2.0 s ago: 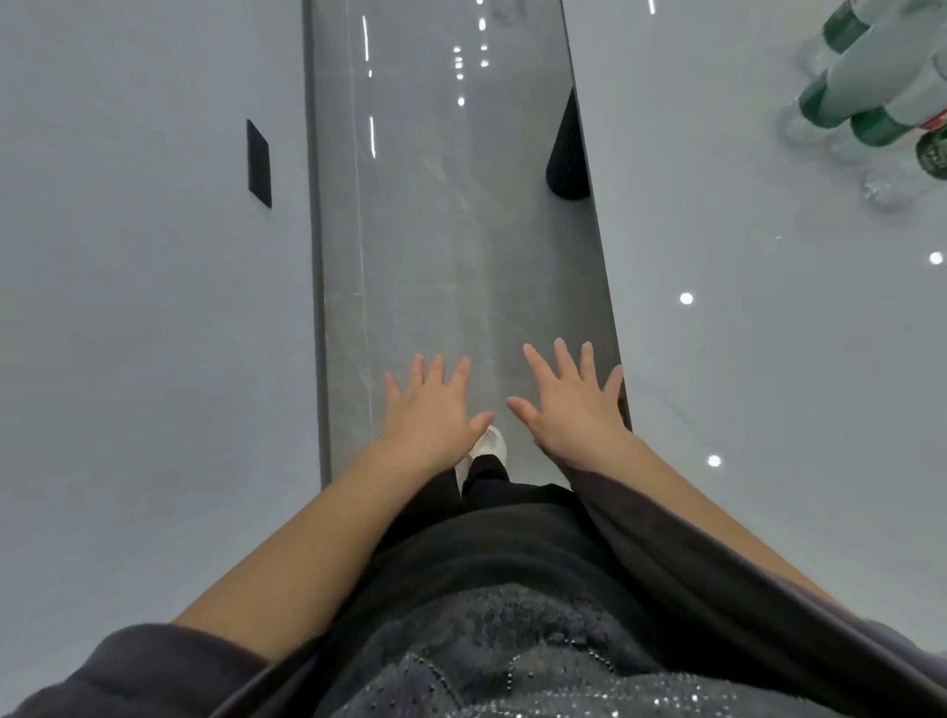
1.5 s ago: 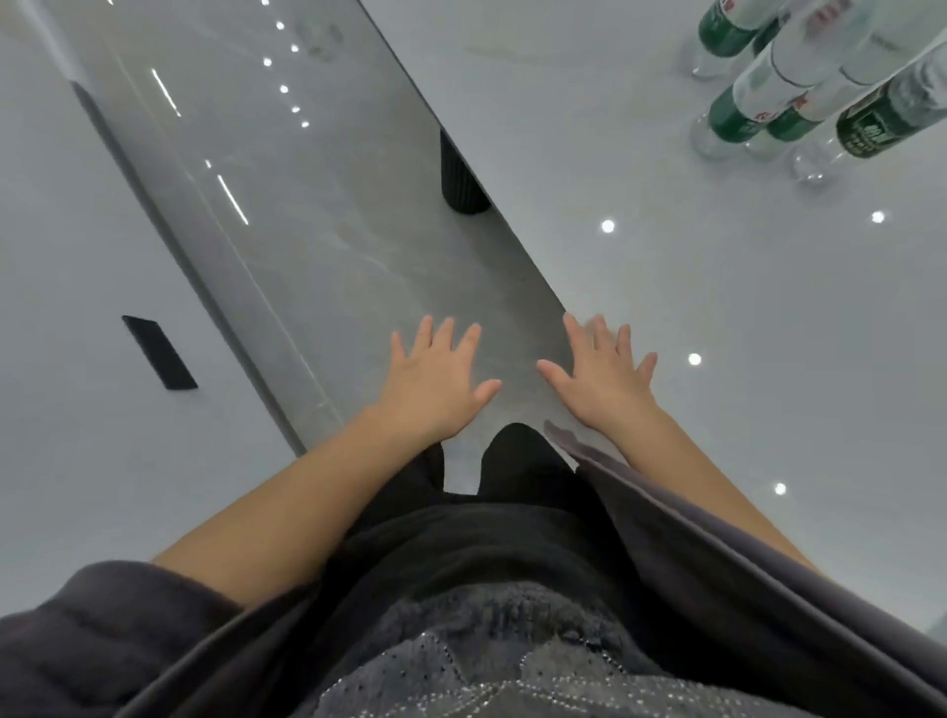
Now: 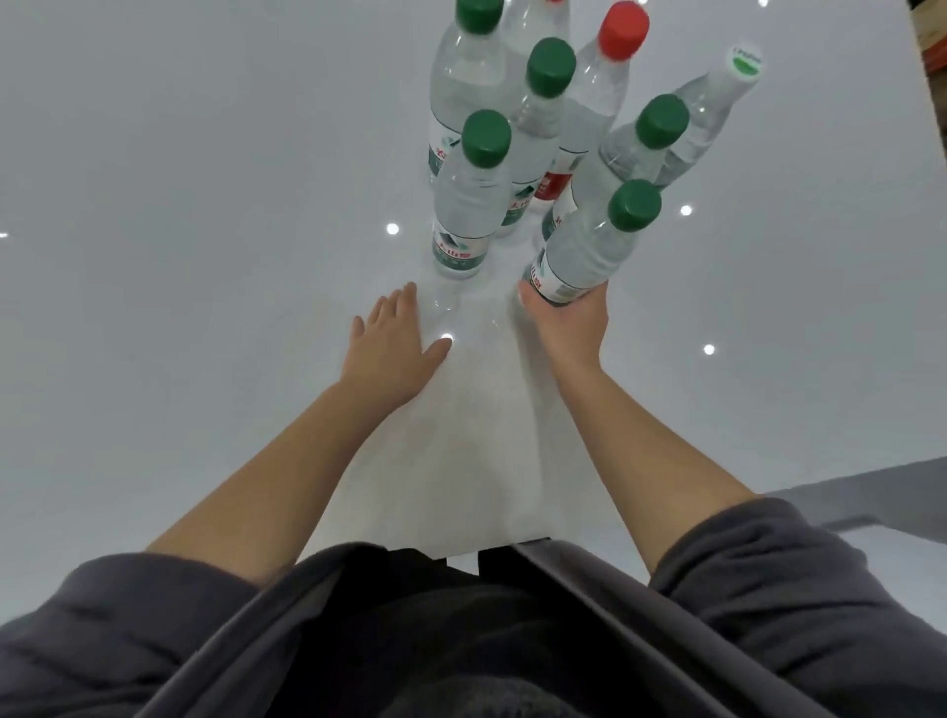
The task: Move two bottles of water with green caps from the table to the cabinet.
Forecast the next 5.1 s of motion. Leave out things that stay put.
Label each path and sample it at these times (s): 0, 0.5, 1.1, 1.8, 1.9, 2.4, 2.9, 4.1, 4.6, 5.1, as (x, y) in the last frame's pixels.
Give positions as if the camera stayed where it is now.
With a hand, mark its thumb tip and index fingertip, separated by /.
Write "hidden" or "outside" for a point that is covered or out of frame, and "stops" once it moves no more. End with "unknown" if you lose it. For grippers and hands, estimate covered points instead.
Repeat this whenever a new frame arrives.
green-capped water bottle: (587, 250) (601, 338) (644, 466) outside outside hidden hidden hidden hidden hidden
green-capped water bottle: (471, 200) (472, 195) (542, 372) outside outside hidden hidden hidden hidden hidden
left hand: (449, 334)/(408, 281) (488, 267)/(458, 214) (554, 432)/(534, 391) outside outside unknown
right hand: (523, 283)/(570, 258) (537, 353)/(571, 344) (587, 473)/(614, 467) outside outside unknown

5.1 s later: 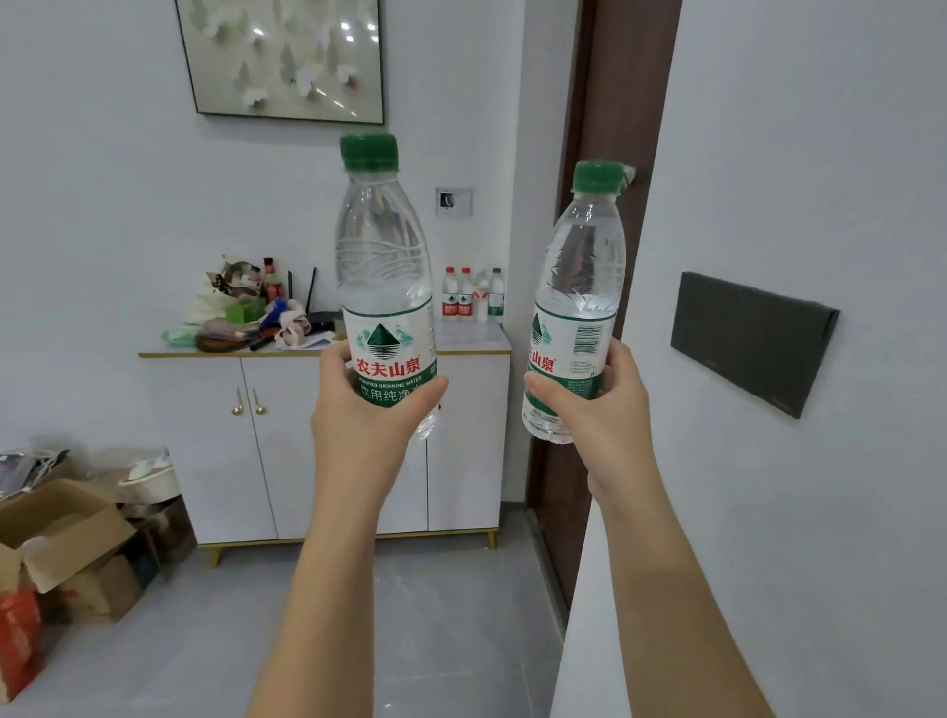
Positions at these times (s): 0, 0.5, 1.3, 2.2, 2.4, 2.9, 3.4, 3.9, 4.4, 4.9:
green-capped water bottle: (576, 303) (497, 279) (503, 254) (496, 279) (493, 295) (496, 304) (496, 299) stops
green-capped water bottle: (385, 286) (370, 263) (431, 248) (461, 273) (464, 287) (472, 297) (476, 293) stops
left hand: (444, 381)/(380, 334) (407, 321)/(369, 299) (449, 285)/(425, 271) (471, 301)/(458, 291) (475, 313)/(463, 305) (479, 324)/(469, 315) (486, 319)/(474, 313) stops
right hand: (528, 381)/(572, 332) (466, 331)/(500, 300) (484, 287)/(502, 267) (485, 303)/(500, 292) (483, 317)/(497, 307) (487, 325)/(499, 318) (489, 321)/(501, 314) stops

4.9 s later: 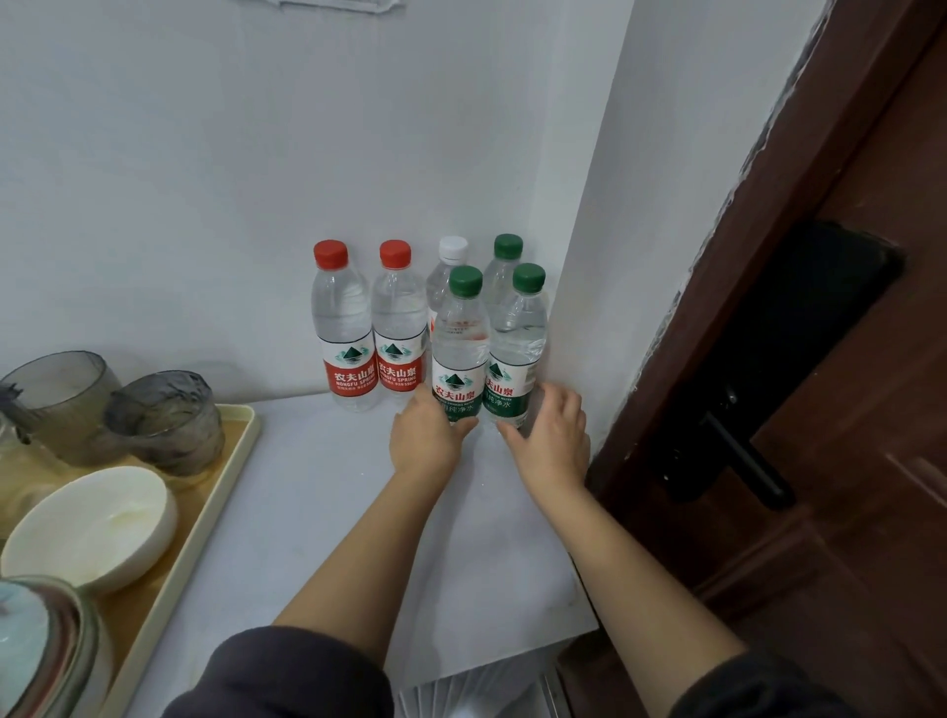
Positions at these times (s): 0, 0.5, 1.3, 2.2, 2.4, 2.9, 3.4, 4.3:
left hand: (475, 419)/(433, 398) (415, 592)/(339, 553) unknown
right hand: (500, 422)/(541, 389) (435, 575)/(433, 494) outside unknown

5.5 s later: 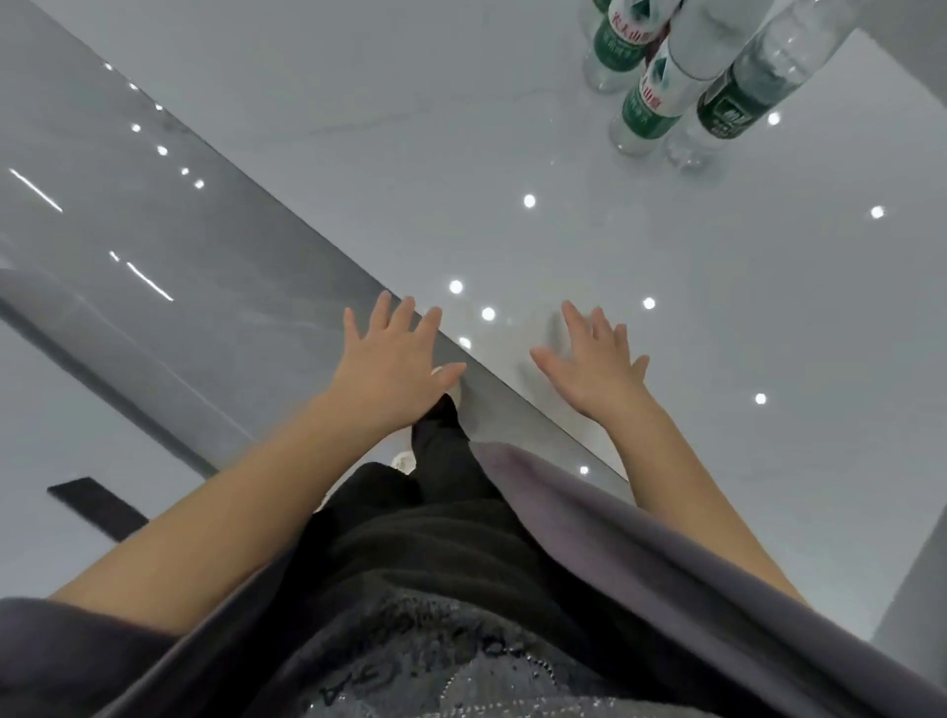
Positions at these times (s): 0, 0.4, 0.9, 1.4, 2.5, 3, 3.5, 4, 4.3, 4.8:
green-capped water bottle: (681, 68) (681, 68) (711, 68) (676, 132) (600, 224) (499, 428) outside hidden hidden hidden
green-capped water bottle: (629, 33) (629, 33) (629, 33) (629, 33) (601, 121) (498, 343) (539, 647) hidden hidden hidden
left hand: (460, 356)/(434, 300) (486, 211)/(474, 165) (526, 110)/(530, 74) (609, 61)/outside (558, 154)/(589, 116) (449, 361)/(482, 338) (420, 663)/(501, 631) unknown
right hand: (537, 345)/(567, 301) (567, 206)/(613, 183) (620, 91)/(679, 124) (601, 136)/(642, 152) (537, 210)/(566, 235) (456, 385)/(474, 403) outside unknown

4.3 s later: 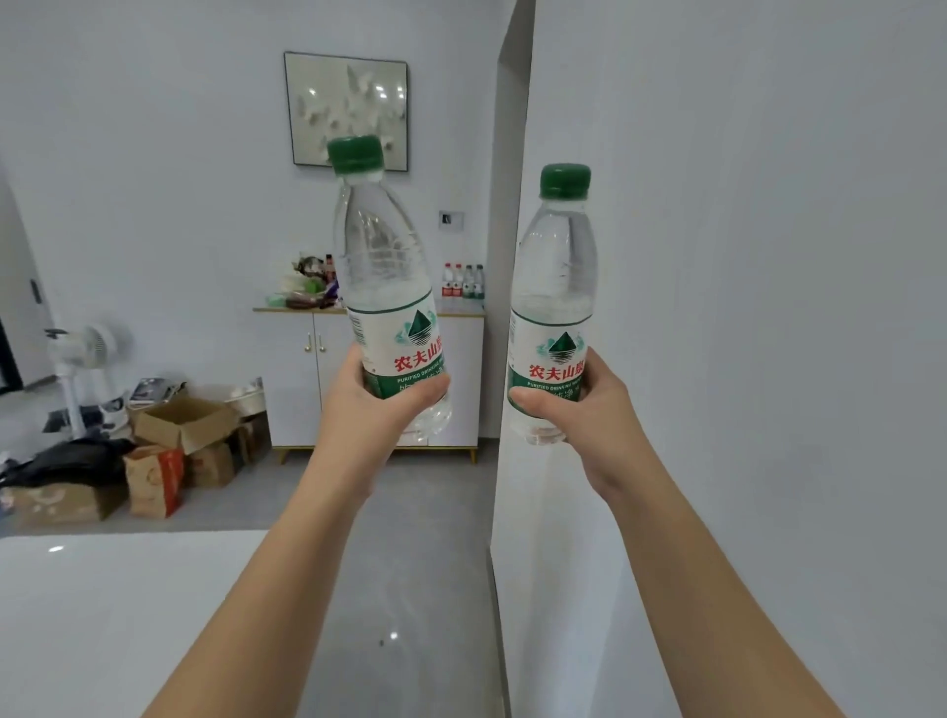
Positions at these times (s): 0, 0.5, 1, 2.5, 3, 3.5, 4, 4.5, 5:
green-capped water bottle: (552, 305) (524, 290) (512, 272) (452, 251) (449, 238) (463, 240) (467, 247) (463, 249) (466, 266)
green-capped water bottle: (388, 290) (385, 265) (372, 266) (396, 246) (401, 237) (417, 243) (425, 247) (433, 243) (443, 262)
left hand: (445, 382)/(413, 341) (427, 352)/(399, 309) (405, 335)/(371, 305) (412, 278)/(400, 264) (413, 265)/(404, 252) (428, 265)/(418, 255) (435, 267)/(427, 258) (441, 261)/(435, 254) (449, 279)/(443, 270)
right hand: (512, 397)/(532, 349) (486, 373)/(510, 331) (479, 339)/(508, 305) (436, 282)/(451, 267) (438, 266)/(447, 253) (451, 264)/(460, 253) (456, 267)/(465, 257) (455, 268)/(464, 258) (459, 282)/(468, 275)

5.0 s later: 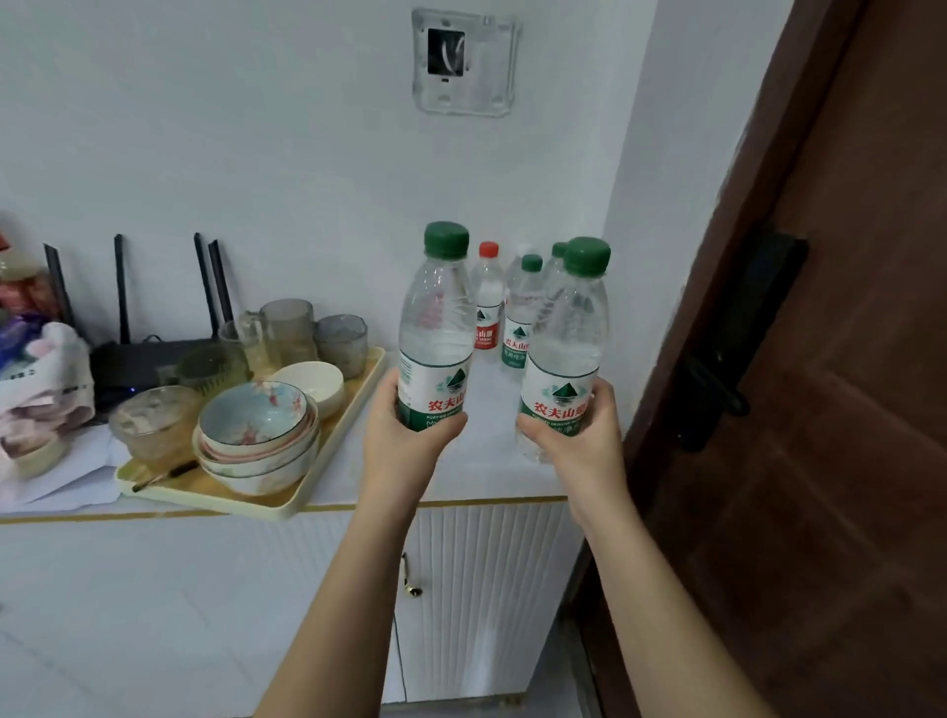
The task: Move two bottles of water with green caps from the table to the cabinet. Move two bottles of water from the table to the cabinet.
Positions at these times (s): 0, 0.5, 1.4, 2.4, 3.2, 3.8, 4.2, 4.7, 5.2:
green-capped water bottle: (565, 349) (527, 364) (492, 330) (487, 308) (487, 308) (487, 308) hidden hidden hidden
green-capped water bottle: (436, 332) (440, 384) (441, 352) (447, 330) (439, 332) (439, 332) (439, 332) hidden hidden
left hand: (466, 419)/(435, 374) (479, 414)/(451, 389) (464, 383)/(439, 362) (476, 357)/(438, 332) (487, 354)/(419, 329) (470, 473)/(405, 459) (437, 698)/outside outside unknown
right hand: (518, 422)/(561, 378) (500, 419)/(524, 386) (479, 381)/(504, 364) (492, 367)/(517, 369) (509, 371)/(542, 365) (480, 466)/(478, 423) (444, 644)/(391, 580) outside outside

